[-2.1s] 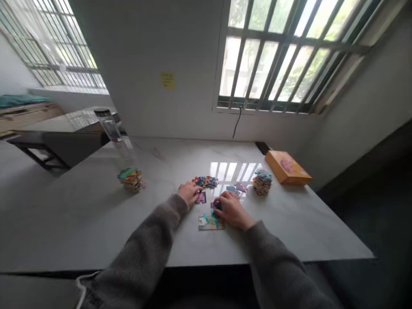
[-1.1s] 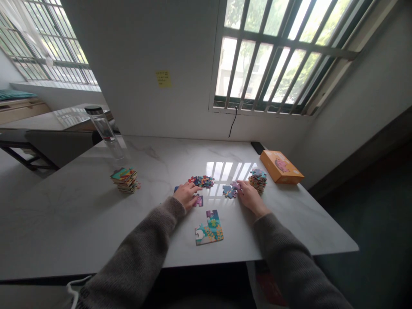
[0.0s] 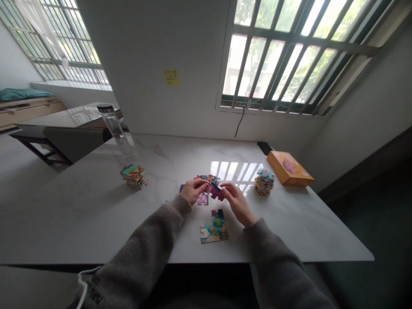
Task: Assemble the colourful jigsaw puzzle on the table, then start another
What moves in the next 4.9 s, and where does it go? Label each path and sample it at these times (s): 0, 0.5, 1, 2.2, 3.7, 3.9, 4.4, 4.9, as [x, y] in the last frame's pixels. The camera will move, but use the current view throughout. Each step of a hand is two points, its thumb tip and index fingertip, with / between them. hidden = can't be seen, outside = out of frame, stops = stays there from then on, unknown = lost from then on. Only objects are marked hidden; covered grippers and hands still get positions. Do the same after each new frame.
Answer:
purple puzzle piece: [217, 192] [214, 194] [216, 205] [217, 209] [217, 215] stops
pink puzzle piece: [203, 199] [203, 199] hidden hidden [211, 192] [213, 198] stops
left hand: [210, 184]/[210, 185] [213, 190]/[211, 188] [216, 197]/[213, 197] [214, 203]/[215, 203] [207, 197]/[211, 190] [211, 201]/[215, 197] [211, 202]/[215, 200] [209, 201]/[214, 194]
right hand: [221, 189]/[220, 189] [218, 198]/[215, 188] [221, 204]/[217, 196] [225, 224]/[217, 215] [225, 231]/[217, 221] stops

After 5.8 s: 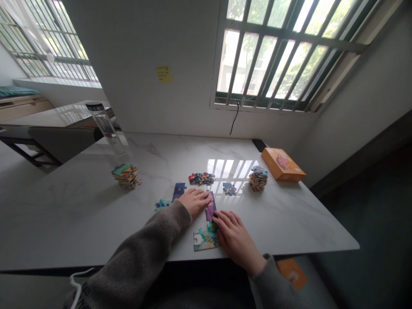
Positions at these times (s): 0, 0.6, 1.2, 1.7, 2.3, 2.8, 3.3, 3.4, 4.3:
dark blue edge piece: [229, 188] [229, 188] [229, 188] [229, 188] [240, 184] [241, 191] [241, 192] stops
dark blue corner piece: hidden hidden hidden hidden [228, 187] [228, 187] [222, 187] [222, 186] [207, 186]
left hand: [207, 205]/[213, 200] [208, 212]/[213, 200] [206, 206]/[211, 202] [197, 190]/[202, 188] [196, 192]/[200, 190] [197, 193]/[201, 192] [199, 195]/[203, 194] [199, 195]/[203, 194] [204, 194]/[203, 183]
right hand: [219, 230]/[211, 220] [220, 230]/[212, 220] [220, 231]/[212, 221] [231, 207]/[225, 197] [237, 187]/[241, 179] [235, 190]/[236, 182] [224, 191]/[222, 181] [224, 191]/[220, 183] [214, 192]/[210, 185]

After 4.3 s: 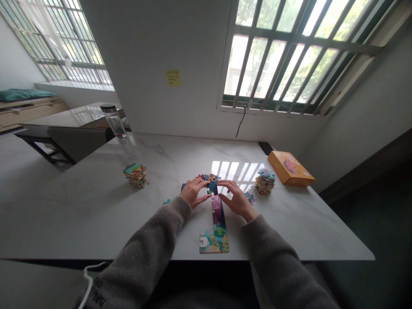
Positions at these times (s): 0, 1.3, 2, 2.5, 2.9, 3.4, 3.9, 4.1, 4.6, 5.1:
dark blue edge piece: [250, 197] [250, 197] [250, 197] [250, 197] [250, 197] [248, 197] [246, 197] [238, 198] [209, 189] [208, 189]
left hand: [210, 195]/[210, 184] [212, 205]/[215, 200] [211, 205]/[217, 198] [203, 190]/[204, 187] [202, 187]/[204, 182] [205, 190]/[208, 187] [205, 190]/[208, 188] [207, 192]/[209, 186] [208, 196]/[208, 185] [204, 193]/[205, 185]
right hand: [220, 193]/[217, 186] [221, 194]/[217, 191] [221, 196]/[215, 193] [217, 186]/[212, 184] [219, 182]/[215, 177] [248, 199]/[252, 190] [244, 200]/[247, 192] [238, 192]/[240, 193] [219, 183]/[218, 183] [218, 196]/[211, 192]

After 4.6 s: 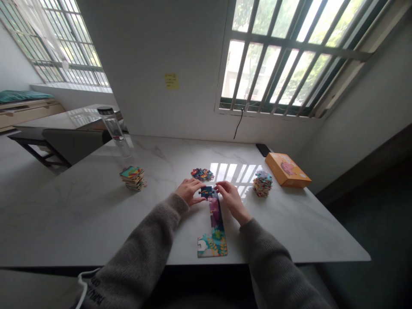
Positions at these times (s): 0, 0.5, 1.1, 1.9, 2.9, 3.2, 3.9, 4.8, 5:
navy and purple puzzle section: hidden hidden hidden hidden [183, 196] [184, 194] [171, 195] stops
teal leaf-pattern puzzle piece: [163, 208] [163, 208] [163, 208] [163, 208] [163, 208] [163, 208] [163, 208] [154, 209] [154, 213]
left hand: [206, 199]/[206, 187] [202, 195]/[203, 187] [202, 195]/[204, 190] [201, 196]/[205, 192] [183, 188]/[186, 184] [187, 206]/[190, 184] [171, 200]/[175, 187] [159, 204]/[160, 197] [156, 219]/[159, 205]
right hand: [217, 185]/[216, 186] [216, 199]/[209, 194] [215, 199]/[209, 192] [215, 201]/[208, 192] [215, 201]/[208, 193] [212, 191]/[209, 184] stops

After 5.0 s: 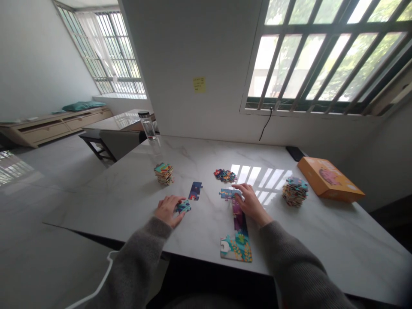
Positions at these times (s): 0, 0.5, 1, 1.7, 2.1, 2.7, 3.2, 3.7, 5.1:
teal leaf-pattern puzzle piece: [183, 207] [194, 220] [196, 227] stops
red and navy puzzle piece: hidden hidden hidden [218, 173] [218, 174] [216, 173] [216, 175] [204, 177] [192, 201]
left hand: [182, 213]/[186, 201] [192, 225]/[194, 213] [187, 234]/[194, 227] [201, 188]/[204, 187] [197, 181]/[201, 181] [194, 179]/[198, 179] [197, 182]/[201, 183] [201, 176]/[200, 174] [187, 209]/[192, 203]
right hand: [237, 193]/[231, 187] [237, 194]/[232, 186] [240, 188]/[234, 182] [218, 177]/[219, 174] [220, 176]/[218, 173] [220, 176]/[220, 171] [217, 178]/[218, 175] [205, 182]/[205, 175] [196, 211]/[191, 204]

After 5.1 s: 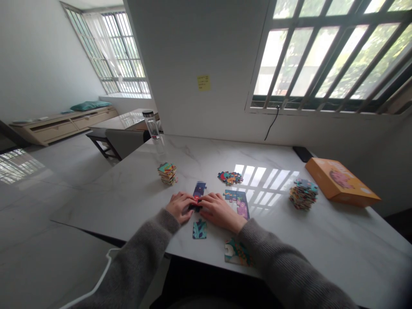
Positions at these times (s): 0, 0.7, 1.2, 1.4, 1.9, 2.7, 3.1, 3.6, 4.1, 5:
red and teal puzzle piece: [223, 176] [223, 176] [223, 176] [223, 176] [223, 176] [223, 176] [224, 177] [222, 173] [227, 180] [210, 209]
left hand: [191, 210]/[196, 205] [191, 211]/[197, 203] [191, 210]/[197, 204] [191, 211]/[197, 205] [190, 210]/[198, 206] [194, 211]/[199, 202] [195, 206]/[198, 196] [193, 204]/[197, 198] [201, 237]/[203, 227] [205, 215]/[206, 206]
right hand: [200, 213]/[195, 205] [203, 216]/[195, 206] [204, 216]/[195, 206] [204, 216]/[195, 206] [203, 214]/[196, 204] [206, 211]/[199, 203] [229, 178]/[228, 177] [225, 176]/[221, 167] [229, 183]/[231, 180] [213, 205]/[214, 200]

